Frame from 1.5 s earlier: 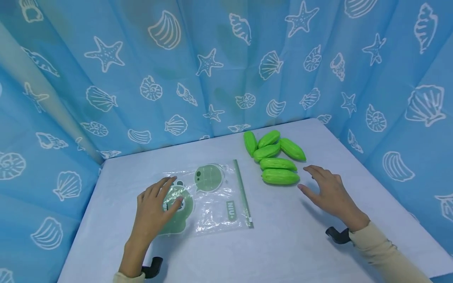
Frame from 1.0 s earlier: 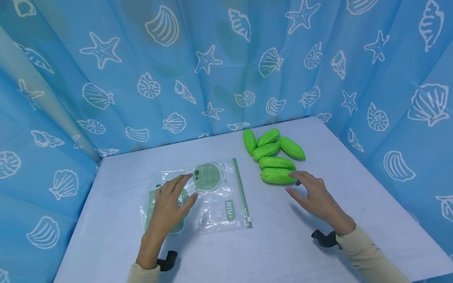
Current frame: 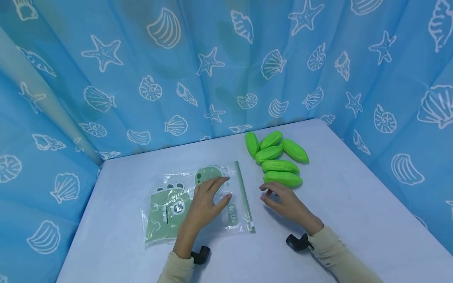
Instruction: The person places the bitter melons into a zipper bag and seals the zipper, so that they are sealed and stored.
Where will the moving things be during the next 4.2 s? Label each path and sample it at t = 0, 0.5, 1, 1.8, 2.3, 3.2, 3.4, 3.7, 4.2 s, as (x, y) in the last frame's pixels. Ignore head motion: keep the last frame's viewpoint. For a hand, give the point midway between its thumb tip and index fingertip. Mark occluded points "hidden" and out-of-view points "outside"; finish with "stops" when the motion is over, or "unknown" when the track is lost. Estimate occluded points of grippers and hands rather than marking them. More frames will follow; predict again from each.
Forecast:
left hand: (233, 184) (239, 183) (239, 185) (238, 187) (245, 186) (244, 192) (243, 189) (243, 188) (229, 181)
right hand: (263, 191) (254, 189) (249, 189) stops

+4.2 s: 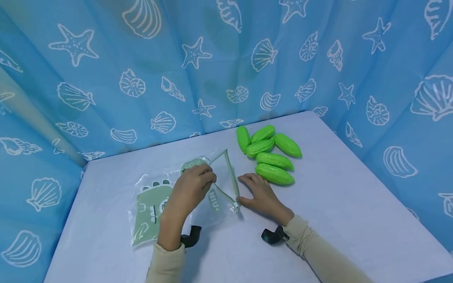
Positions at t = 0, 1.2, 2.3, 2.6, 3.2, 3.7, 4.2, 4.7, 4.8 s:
clear zipper bag with green dinosaur print: (186, 199) (179, 202) (177, 202) (175, 202) (176, 201) (177, 197) stops
green bitter melon: (275, 175) (275, 175) (275, 171) (266, 162) (255, 155) (242, 152) (231, 151) (224, 160) (224, 159)
left hand: (219, 181) (215, 181) (213, 178) (211, 178) (211, 176) (210, 170) (212, 169) stops
right hand: (241, 186) (254, 161) (280, 170) (272, 162) (262, 154) (249, 150) (238, 151) (230, 159) (229, 159)

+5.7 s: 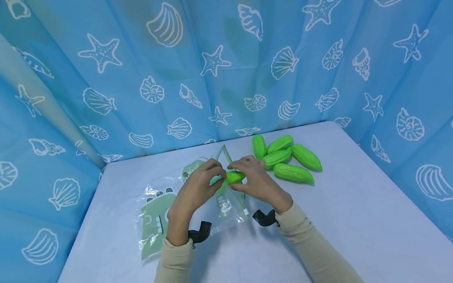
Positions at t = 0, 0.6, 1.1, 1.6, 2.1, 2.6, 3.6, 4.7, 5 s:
green bitter melon: (229, 180) (235, 192) stops
green bitter melon: (294, 174) (294, 174) (294, 174) (293, 173) (293, 171) (285, 165) (247, 170) (237, 175) (233, 179)
right hand: (232, 175) (261, 160) (286, 161) (294, 167) (295, 170) (288, 164) (253, 168) (239, 173) (234, 175)

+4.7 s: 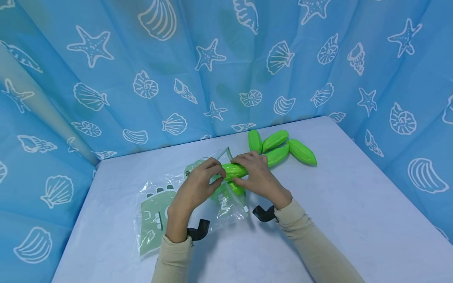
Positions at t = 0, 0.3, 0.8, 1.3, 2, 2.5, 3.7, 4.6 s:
green bitter melon: (302, 153) (302, 153) (302, 153) (302, 153) (302, 151) (306, 149) (270, 168) (249, 175)
right hand: (235, 169) (230, 171) (236, 165) (279, 145) (303, 151) (311, 153) (281, 165) (260, 173)

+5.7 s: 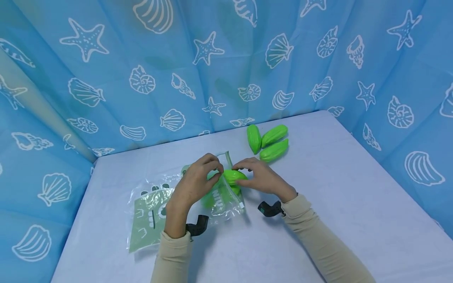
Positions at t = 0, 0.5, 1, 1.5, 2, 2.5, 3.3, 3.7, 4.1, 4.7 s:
green bitter melon: (232, 178) (227, 177) (222, 178) stops
green bitter melon: (275, 150) (275, 150) (275, 150) (275, 150) (271, 150) (272, 150) (270, 153) (266, 156) (255, 168) (244, 177)
right hand: (237, 174) (232, 175) (230, 169) (255, 153) (277, 142) (282, 147) (281, 156) (278, 157) (267, 166) (257, 174)

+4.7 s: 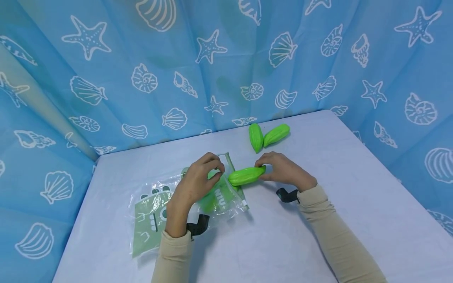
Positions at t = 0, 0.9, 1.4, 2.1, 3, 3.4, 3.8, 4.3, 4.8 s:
green bitter melon: (246, 176) (237, 184) (229, 188) (223, 190) stops
right hand: (260, 173) (248, 182) (239, 186) (234, 184) (277, 133) (282, 129) (283, 131) (285, 135) (290, 138)

